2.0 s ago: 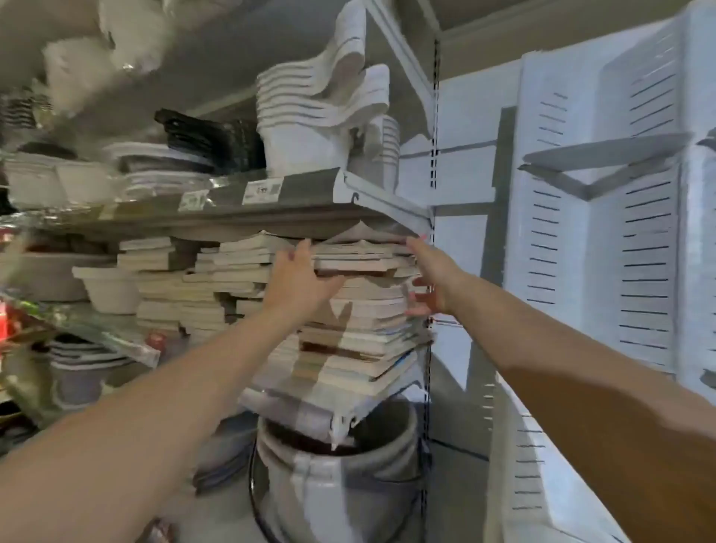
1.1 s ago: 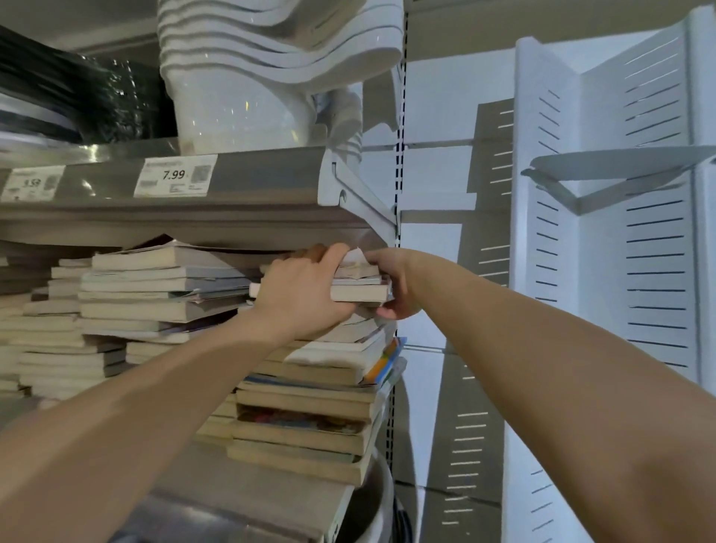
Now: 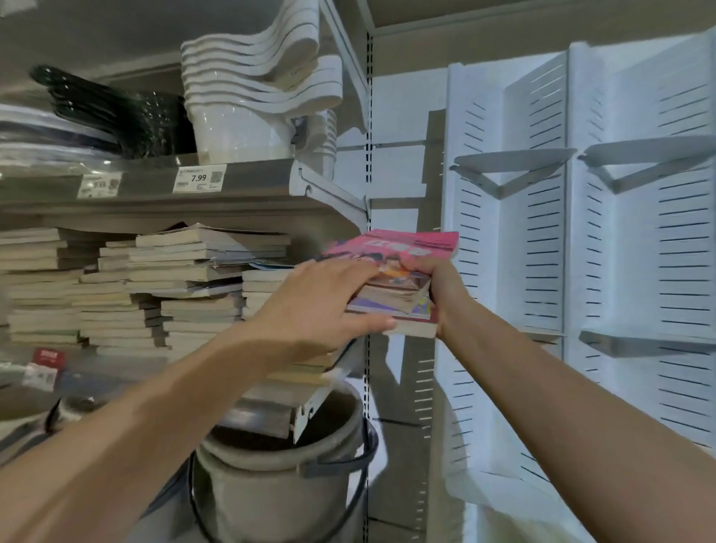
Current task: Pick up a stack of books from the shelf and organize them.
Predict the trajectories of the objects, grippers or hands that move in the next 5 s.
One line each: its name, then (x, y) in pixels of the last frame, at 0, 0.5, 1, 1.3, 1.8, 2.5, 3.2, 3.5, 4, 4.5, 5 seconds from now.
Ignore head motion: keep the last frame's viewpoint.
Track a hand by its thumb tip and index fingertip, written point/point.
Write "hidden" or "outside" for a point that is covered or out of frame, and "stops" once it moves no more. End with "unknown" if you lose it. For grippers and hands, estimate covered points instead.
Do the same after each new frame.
bright pink illustrated book: (383, 263) (449, 404) outside outside (576, 354) (583, 118) (542, 101) (542, 101) (565, 89) stops
purple book with flowers: hidden outside (513, 435) (616, 394) (532, 297) (467, 242) (473, 203) (478, 199) (497, 181) (534, 77) (539, 100)
salmon pink novel: hidden outside (452, 387) (552, 366) (476, 286) (397, 212) (405, 185) (405, 178) (421, 147) (443, 161) (430, 180)
blue 300-word essay book: hidden (340, 270) (477, 267) (565, 273) (472, 218) (386, 168) (391, 143) (392, 136) (406, 112) (379, 108) (368, 130)
left hand: (398, 314)/(385, 253) (341, 396)/(389, 412) (497, 540)/outside (705, 508)/(646, 513) (520, 323)/(503, 324) (412, 231)/(416, 227) (423, 188)/(420, 186) (425, 186)/(423, 182) (444, 162)/(439, 158) (415, 149)/(411, 147) (401, 167)/(399, 162)
right hand: (396, 267)/(386, 266) (498, 443)/(476, 391) outside/(702, 477) outside (612, 374)/(558, 385) (593, 133)/(599, 127) (555, 103)/(570, 102) (560, 88)/(608, 66) (504, 175)/(513, 182) (546, 65)/(556, 72) (551, 101)/(586, 84)

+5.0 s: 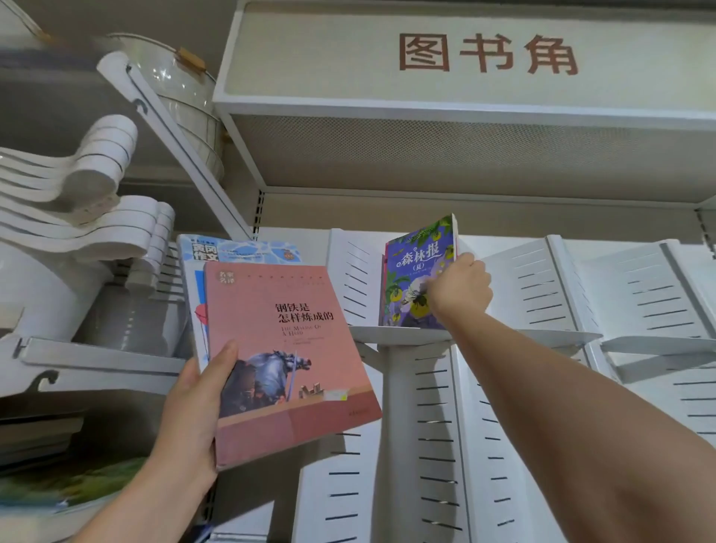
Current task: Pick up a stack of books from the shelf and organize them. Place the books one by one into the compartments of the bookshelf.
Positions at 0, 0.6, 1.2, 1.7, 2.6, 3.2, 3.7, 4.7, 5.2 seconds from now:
purple book with flowers: (418, 274) (417, 273) (441, 249) hidden hidden hidden hidden hidden hidden
salmon pink novel: (288, 358) (304, 348) (355, 291) (415, 269) stops
blue 300-word essay book: (198, 289) (209, 276) (242, 285) (284, 268) (343, 305) (501, 237) (542, 262) (517, 268) (517, 268)
left hand: (239, 342)/(246, 332) (250, 336)/(253, 326) (211, 318)/(227, 322) (218, 313)/(231, 316) (281, 349)/(295, 359) (412, 303)/(410, 306) (505, 313)/(519, 317) (426, 343)/(442, 348) outside/(10, 504)
right hand: (430, 276)/(460, 265) (415, 263)/(439, 243) (385, 309)/(402, 295) (429, 278)/(454, 264) (379, 314)/(390, 314) (565, 255)/(567, 266) (599, 263)/(605, 273) (514, 293)/(517, 272) (129, 476)/(166, 465)

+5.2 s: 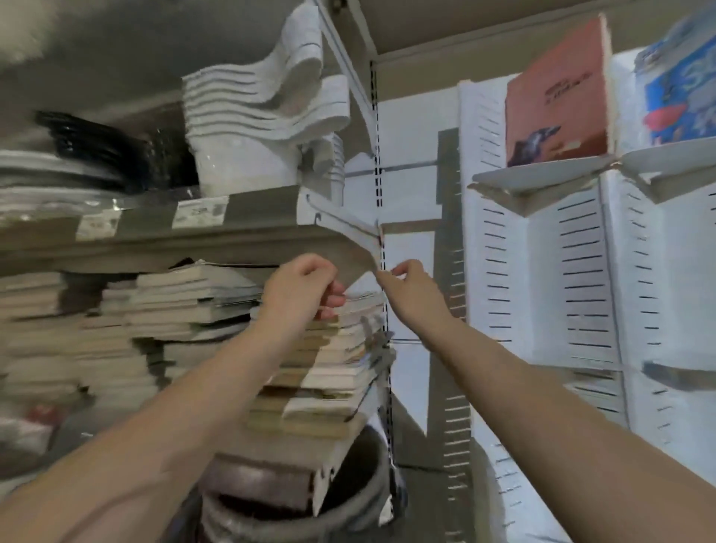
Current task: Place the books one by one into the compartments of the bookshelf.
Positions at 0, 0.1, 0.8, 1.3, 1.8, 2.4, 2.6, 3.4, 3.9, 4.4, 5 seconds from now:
green book with deer: (352, 300) (352, 300) (352, 300) (326, 298) (335, 291) (360, 292) (372, 294) (666, 305) outside outside (711, 66)
blue 300-word essay book: hidden hidden (324, 307) (322, 311) (345, 307) (337, 318) (341, 334) outside outside (635, 113) (641, 79)
orange fairy tale book: hidden hidden (326, 321) (325, 324) (351, 324) (339, 338) (346, 355) outside outside (618, 209) (618, 178)
lavender picture book with gold medal: hidden hidden hidden hidden hidden hidden hidden outside outside (627, 219) (625, 189)
blue book with cartoon child: hidden hidden hidden hidden hidden (337, 362) (352, 381) outside outside (631, 225) (629, 196)
left hand: (330, 268)/(341, 273) (288, 273)/(300, 276) (330, 334)/(322, 287) (327, 345)/(323, 296) (357, 341)/(343, 286) (317, 288)/(319, 296) (320, 293)/(324, 314) (650, 388)/(617, 360) outside/(687, 238) (560, 142)/(562, 132) (576, 106)/(566, 102)
right hand: (378, 271)/(389, 270) (368, 277)/(383, 282) (347, 280)/(362, 309) (338, 306)/(350, 319) (360, 295)/(378, 318) (372, 309)/(368, 321) (390, 312)/(386, 316) outside outside outside outside

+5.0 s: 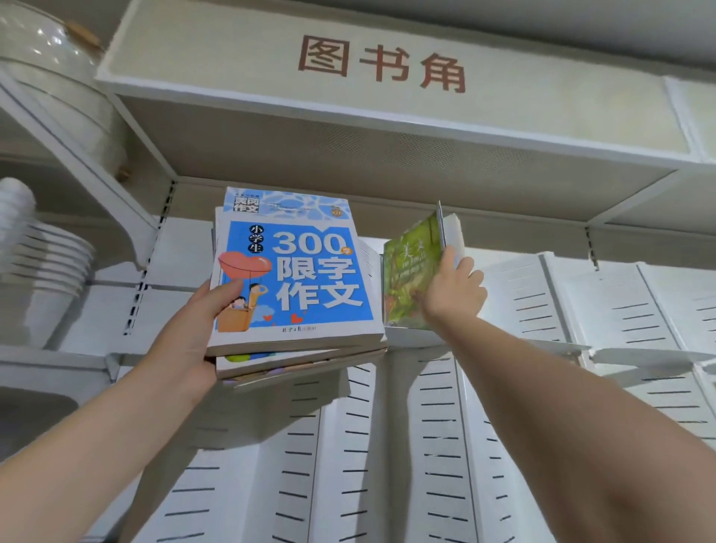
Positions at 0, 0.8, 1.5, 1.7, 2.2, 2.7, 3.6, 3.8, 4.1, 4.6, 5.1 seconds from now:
blue 300-word essay book: (294, 269) (306, 261) (364, 238) (431, 225) (421, 264) (420, 269) (426, 213) stops
orange fairy tale book: (291, 359) (302, 372) (265, 260) (258, 260) (238, 281) (248, 306) (651, 349) outside outside (639, 281) (609, 294)
lavender picture book with gold medal: (302, 372) (305, 378) (210, 230) (172, 216) (158, 237) (186, 263) (420, 325) (498, 313) (565, 321) (523, 319) (538, 329)
blue book with cartoon child: (304, 381) (306, 385) (197, 254) (166, 216) (153, 237) (184, 263) hidden hidden hidden (441, 284) (456, 282)
left hand: (249, 278)/(258, 271) (264, 272)/(269, 260) (244, 249)/(250, 270) (205, 247)/(209, 260) (197, 261)/(204, 275) (221, 285)/(233, 304) (403, 328)/(436, 340) (485, 335)/(481, 340) (488, 308)/(504, 324) (453, 314)/(465, 327) (466, 315)/(479, 330)
right hand: (429, 287)/(450, 254) (337, 304)/(348, 293) (384, 277)/(397, 271) (439, 254)/(465, 253) (429, 290)/(451, 283) (429, 301)/(479, 267) (529, 339)/(526, 336) (610, 333)/(603, 325) (632, 298)/(638, 296) (587, 278)/(600, 277) (553, 299)/(576, 297)

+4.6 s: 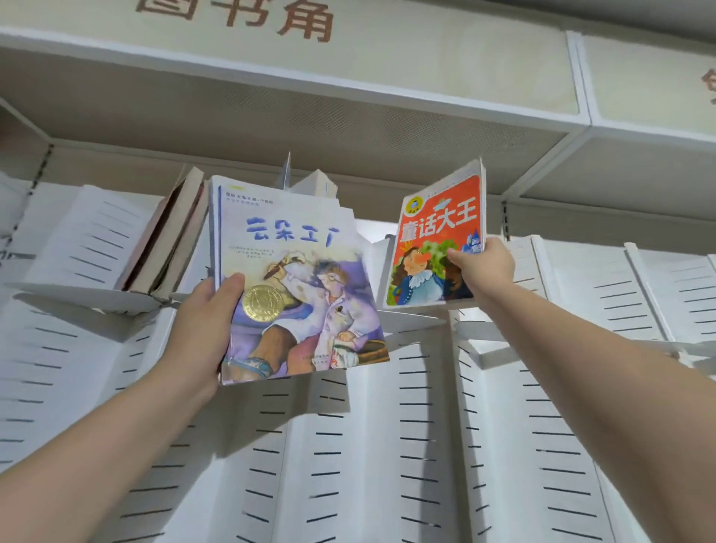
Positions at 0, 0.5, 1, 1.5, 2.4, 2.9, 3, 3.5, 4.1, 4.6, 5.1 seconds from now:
orange fairy tale book: (436, 241) (417, 256) (482, 216) (482, 216) (482, 216) (482, 216) (482, 216) hidden hidden hidden hidden
lavender picture book with gold medal: (296, 280) (323, 292) (359, 288) (436, 256) (415, 254) (452, 223) (452, 223) (452, 223) (452, 223) (452, 223) hidden
blue book with cartoon child: (215, 241) (241, 239) (265, 239) (321, 278) (315, 287) (365, 273) (379, 264) (421, 229) (397, 249) stops
left hand: (242, 277)/(244, 290) (265, 279)/(273, 295) (295, 274)/(299, 271) (284, 269)/(290, 271) (264, 287)/(272, 285) (330, 262)/(336, 270) (344, 254)/(347, 262) (383, 293)/(392, 265) (408, 297)/(412, 286) (397, 293)/(405, 283) (4, 542)/(48, 541)
right hand: (450, 247)/(469, 248) (424, 272)/(454, 269) (398, 279)/(395, 291) (465, 258)/(478, 260) (428, 264)/(457, 245) (410, 292)/(413, 308) (430, 281)/(427, 288) (449, 243)/(468, 254) (426, 279)/(441, 251) (419, 286)/(436, 255) outside/(123, 527)

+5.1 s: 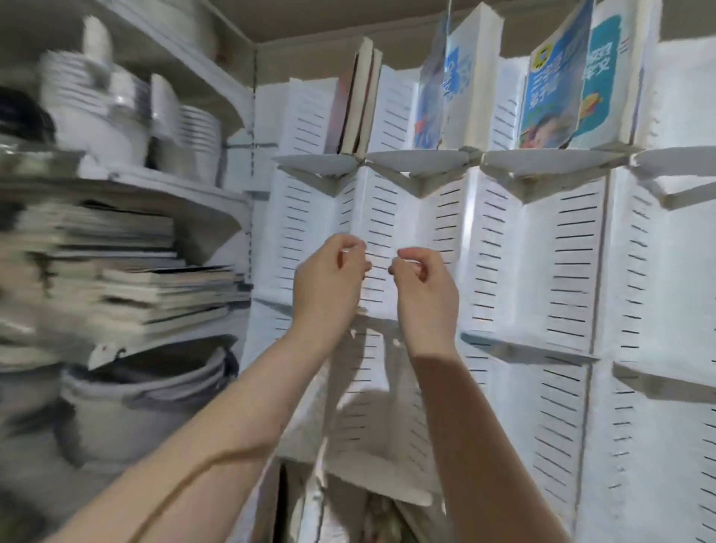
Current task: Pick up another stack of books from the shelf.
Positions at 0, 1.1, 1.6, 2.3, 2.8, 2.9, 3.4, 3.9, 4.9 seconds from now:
book stack with blue encyclopedia: (168, 282) (168, 282) (165, 279) (150, 279) (130, 282) (126, 283) (116, 283) (108, 305) outside
left hand: (357, 243)/(371, 246) (111, 281)/(108, 263) (149, 304)/(158, 271) (132, 294)/(144, 274) (121, 317)/(132, 284) (116, 316)/(130, 285) (73, 281)/(121, 273) (98, 308)/(136, 277) outside
right hand: (397, 260)/(395, 250) (179, 275)/(182, 281) (186, 274)/(197, 280) (172, 273)/(177, 290) (132, 284)/(145, 284) (129, 281)/(144, 281) (104, 307)/(142, 282) (48, 369)/(119, 308) unknown

